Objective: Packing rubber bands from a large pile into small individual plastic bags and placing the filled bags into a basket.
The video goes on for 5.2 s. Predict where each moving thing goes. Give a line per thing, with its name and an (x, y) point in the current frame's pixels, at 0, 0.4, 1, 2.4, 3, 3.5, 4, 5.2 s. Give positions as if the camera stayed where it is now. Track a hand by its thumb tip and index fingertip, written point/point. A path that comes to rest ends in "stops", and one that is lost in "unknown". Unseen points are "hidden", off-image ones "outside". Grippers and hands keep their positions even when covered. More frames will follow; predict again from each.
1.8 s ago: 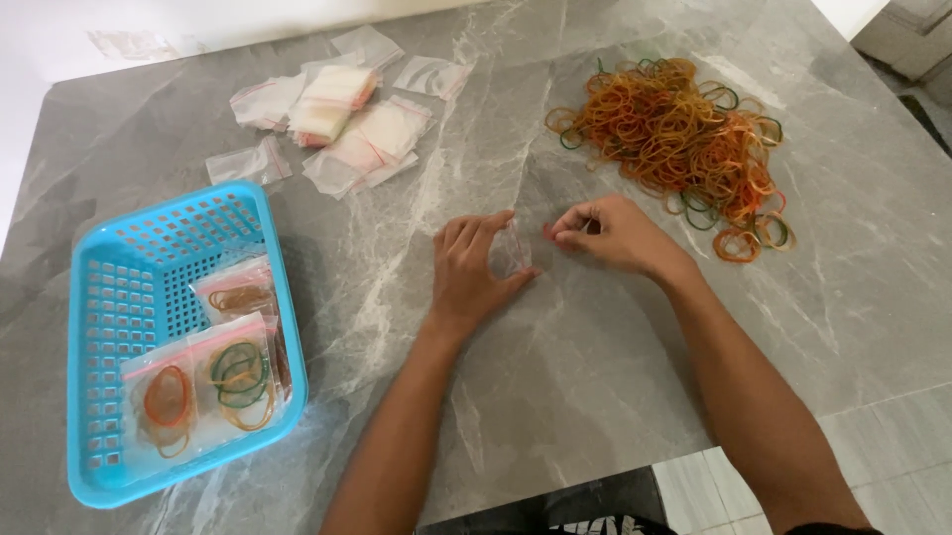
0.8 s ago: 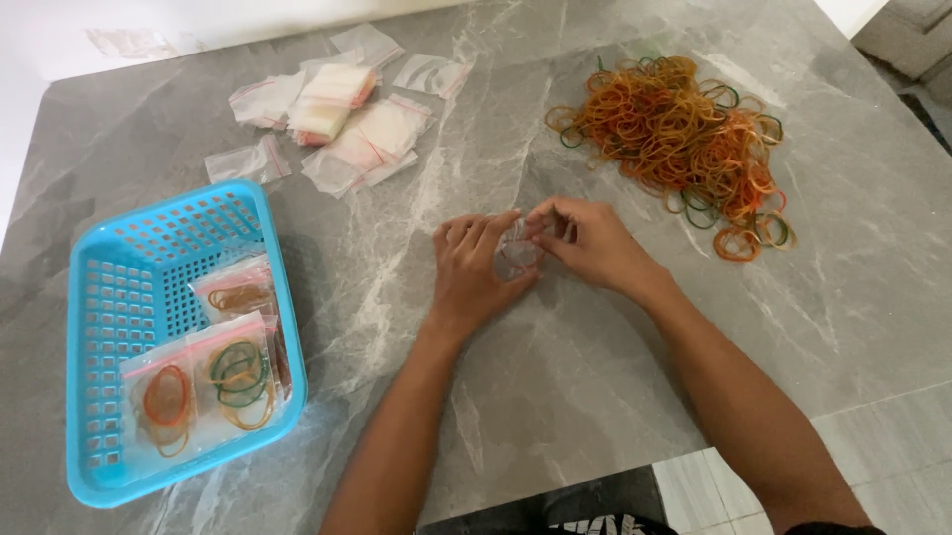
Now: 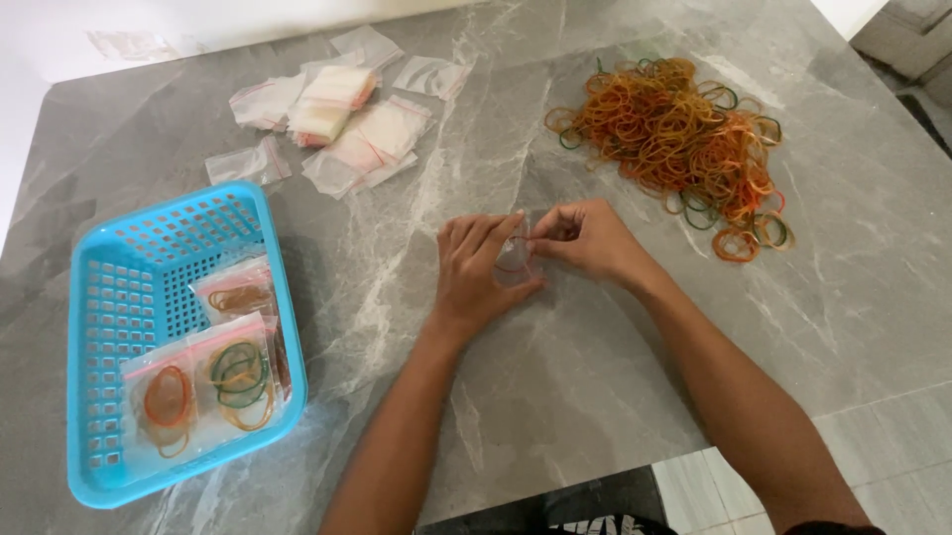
thin tan rubber band: hidden hidden hidden (665, 159) (548, 243) (542, 261) (520, 260) (526, 253)
left hand: (551, 279)/(522, 214) (553, 277)/(526, 215) (540, 269)/(522, 222) (529, 263)/(516, 224) (528, 260)/(515, 223) (528, 261)/(515, 223) (532, 253)/(515, 221) (551, 290)/(518, 214)
right hand: (523, 249)/(530, 242) (517, 255)/(536, 235) (661, 167)/(665, 157) (670, 141)/(671, 142) (549, 236)/(550, 235) (541, 251)/(547, 254) (521, 247)/(526, 248) (520, 259)/(509, 250)

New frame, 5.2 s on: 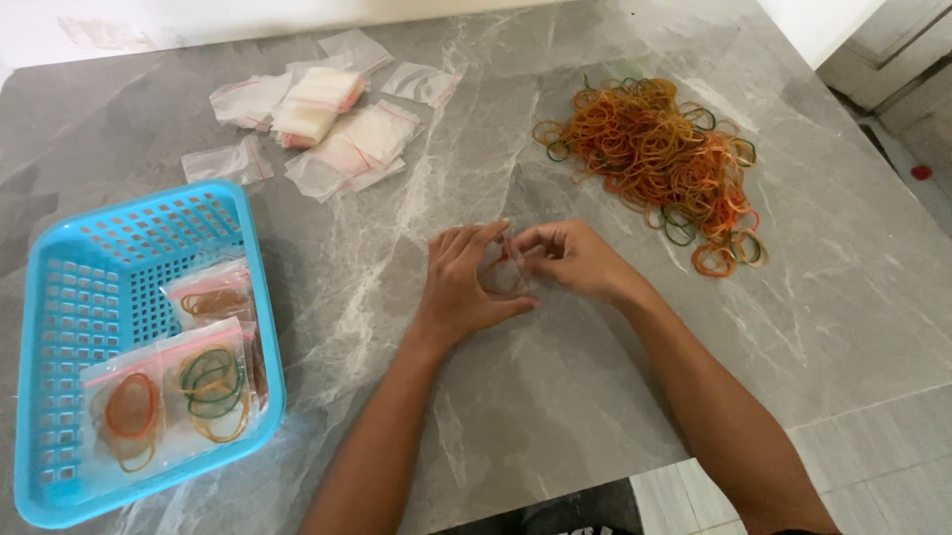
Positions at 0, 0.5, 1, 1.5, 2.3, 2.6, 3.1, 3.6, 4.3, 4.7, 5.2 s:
yellow rubber band: hidden hidden hidden hidden hidden hidden (655, 160) (664, 159) (530, 231) stops
left hand: (538, 300)/(507, 224) (535, 287)/(508, 224) (538, 285)/(509, 223) (537, 283)/(512, 226) (533, 290)/(515, 231) (534, 289)/(516, 230) (537, 292)/(519, 231) (538, 290)/(516, 229) (528, 279)/(502, 223) stops
right hand: (509, 269)/(497, 259) (524, 254)/(507, 247) (521, 252)/(510, 249) (512, 260)/(522, 248) (642, 179)/(647, 163) (642, 181)/(649, 171) (656, 160)/(657, 153) (672, 141)/(670, 145) (545, 222)/(545, 220) (533, 232)/(534, 229) (540, 221)/(538, 224)

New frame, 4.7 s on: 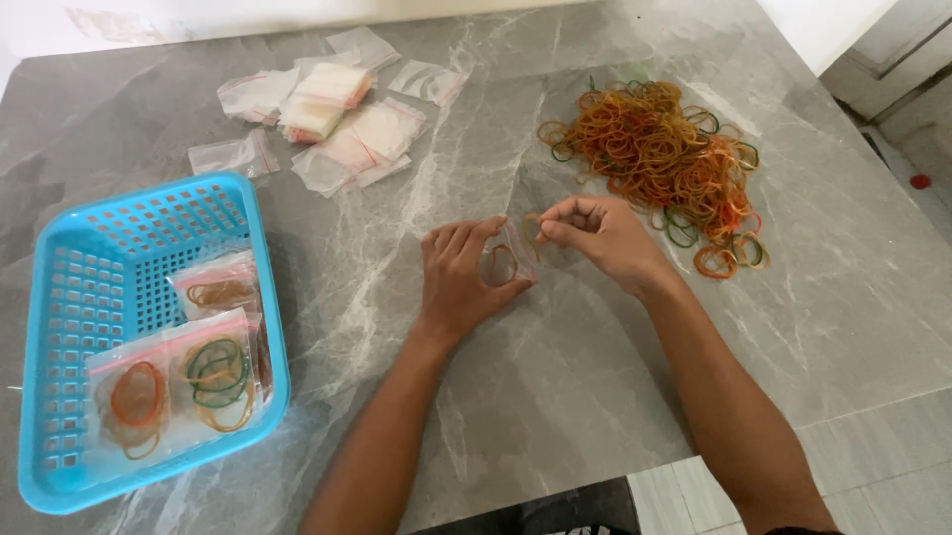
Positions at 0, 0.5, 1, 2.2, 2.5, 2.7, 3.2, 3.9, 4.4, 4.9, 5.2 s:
small clear zip bag: (503, 257) (504, 258) (498, 255) (506, 258) (506, 258) (506, 259) (512, 262) (511, 261) (504, 261) (506, 263) (512, 279)
red rubber band: (500, 265) (501, 265) (494, 261) (498, 265) (499, 265) (501, 266) (508, 271) (505, 270) (497, 272) (501, 275) (512, 286)
yellow rubber band: (530, 235) (530, 232) (522, 244) (516, 255) (513, 257) (512, 256) hidden hidden hidden hidden hidden
left hand: (531, 280)/(503, 218) (534, 283)/(506, 218) (529, 277)/(499, 215) (537, 273)/(511, 222) (531, 266)/(513, 218) (536, 264)/(514, 216) (548, 266)/(527, 220) (550, 273)/(512, 217) (537, 262)/(498, 216) (532, 264)/(498, 216) (546, 271)/(514, 218)
right hand: (539, 230)/(539, 227) (545, 220)/(543, 222) (535, 239)/(538, 233) (527, 258)/(519, 257) (523, 248)/(521, 242) (523, 247)/(521, 240) (513, 241)/(515, 245) (520, 250)/(515, 253) (511, 268)/(515, 268) (517, 284)/(520, 258) (526, 265)/(527, 272)

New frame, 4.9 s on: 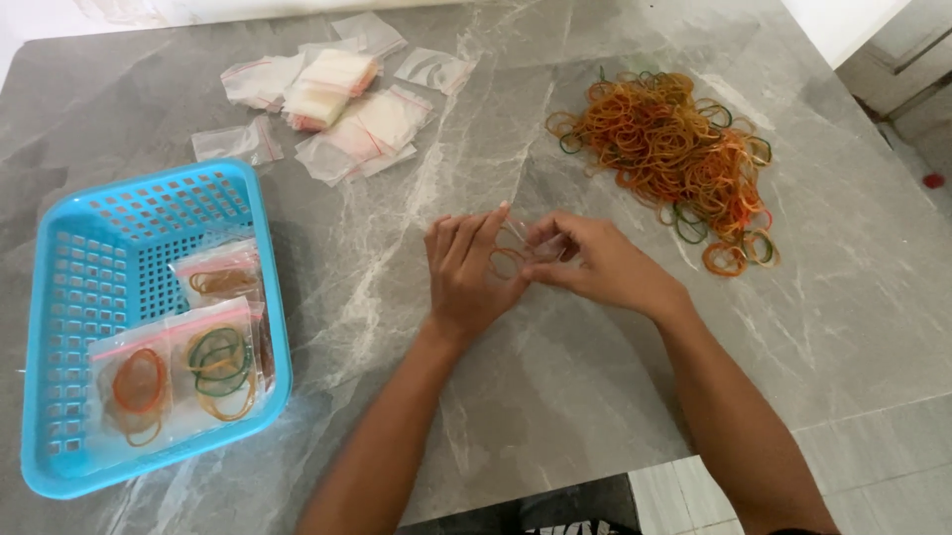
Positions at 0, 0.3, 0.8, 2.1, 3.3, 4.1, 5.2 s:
small clear zip bag: (513, 253) (519, 269) (516, 263) (495, 241) (510, 247) (519, 256) (521, 256)
red rubber band: (507, 265) (519, 276) (525, 275) (477, 251) (489, 257) (503, 265) (503, 266)
yellow rubber band: hidden hidden hidden hidden (668, 179) (566, 236) (525, 258)
left hand: (540, 254)/(506, 205) (553, 262)/(522, 208) (489, 233)/(503, 244) (522, 269)/(507, 207) (534, 278)/(523, 212) (556, 281)/(532, 218) (556, 279)/(531, 214)
right hand: (524, 275)/(527, 248) (533, 255)/(534, 263) (541, 246)/(542, 256) (696, 172)/(705, 163) (670, 171)/(673, 165) (582, 223)/(579, 215) (541, 252)/(539, 248)

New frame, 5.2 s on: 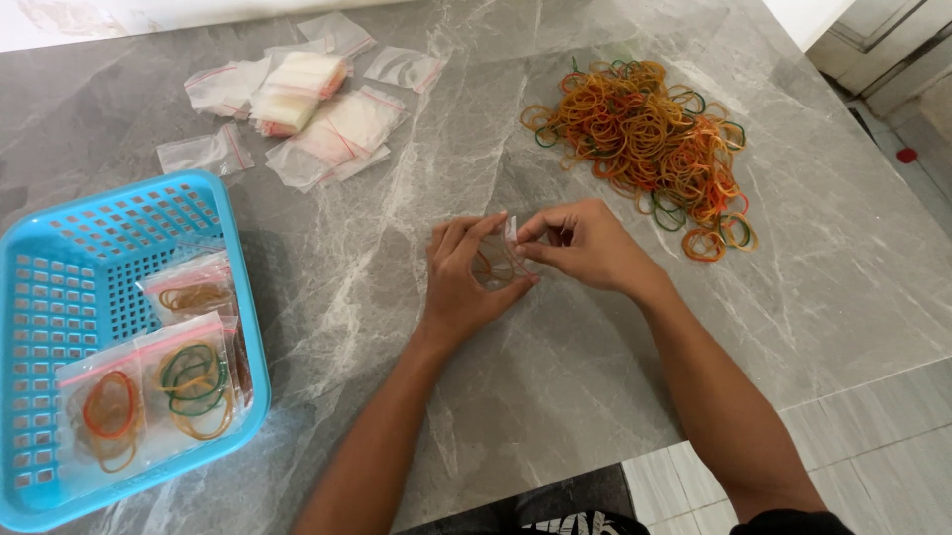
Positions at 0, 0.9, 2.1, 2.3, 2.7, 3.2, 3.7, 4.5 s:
yellow rubber band: hidden hidden (645, 161) (643, 160) (557, 205) (521, 236) (512, 250) (499, 257)
right hand: (518, 250)/(517, 246) (513, 243)/(525, 224) (644, 158)/(649, 156) (650, 138)/(652, 144) (569, 190)/(571, 186) (528, 223)/(525, 220) (510, 238)/(515, 234) (522, 242)/(508, 238)

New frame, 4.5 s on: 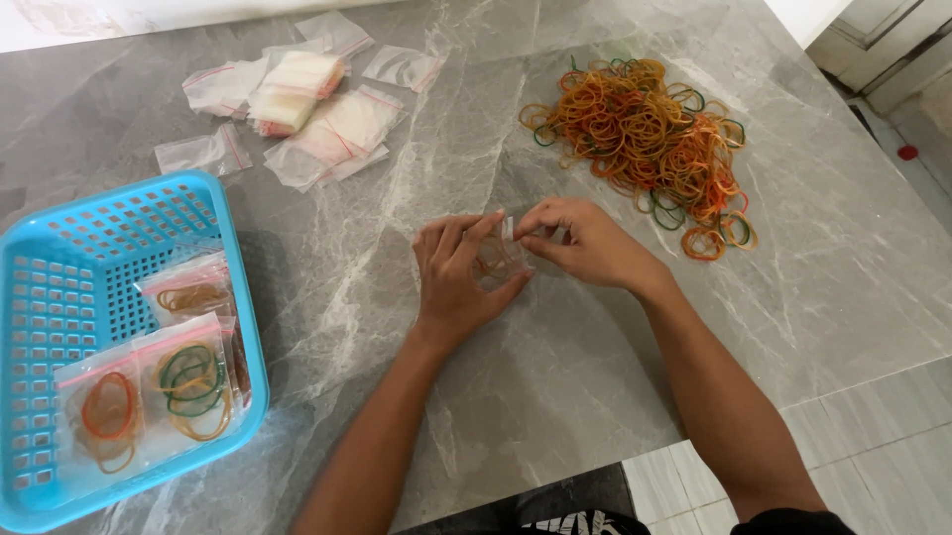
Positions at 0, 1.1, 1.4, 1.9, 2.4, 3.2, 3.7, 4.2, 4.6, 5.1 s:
small clear zip bag: (498, 254) (493, 276) (493, 277) (492, 281) (486, 284) (485, 271) (467, 264) (288, 350) (64, 314) (121, 411)
red rubber band: (479, 265) (484, 290) (483, 291) (481, 294) (478, 297) (473, 287) (461, 278) (284, 393) (80, 345) (124, 439)
left hand: (528, 271)/(500, 213) (499, 240)/(497, 235) (499, 239)/(497, 237) (498, 242)/(494, 237) (497, 242)/(493, 242) (480, 230)/(479, 229) (461, 219)/(463, 217) (482, 259)/(487, 216) (474, 214)/(476, 195) (498, 181)/(509, 184)
right hand: (521, 241)/(507, 237) (513, 254)/(516, 254) (511, 250)/(515, 241) (501, 251)/(505, 251) (497, 251)/(504, 257) (522, 256)/(539, 274) (505, 247)/(512, 244) (332, 301)/(336, 305) (88, 282)/(102, 287) (135, 352)/(138, 336)

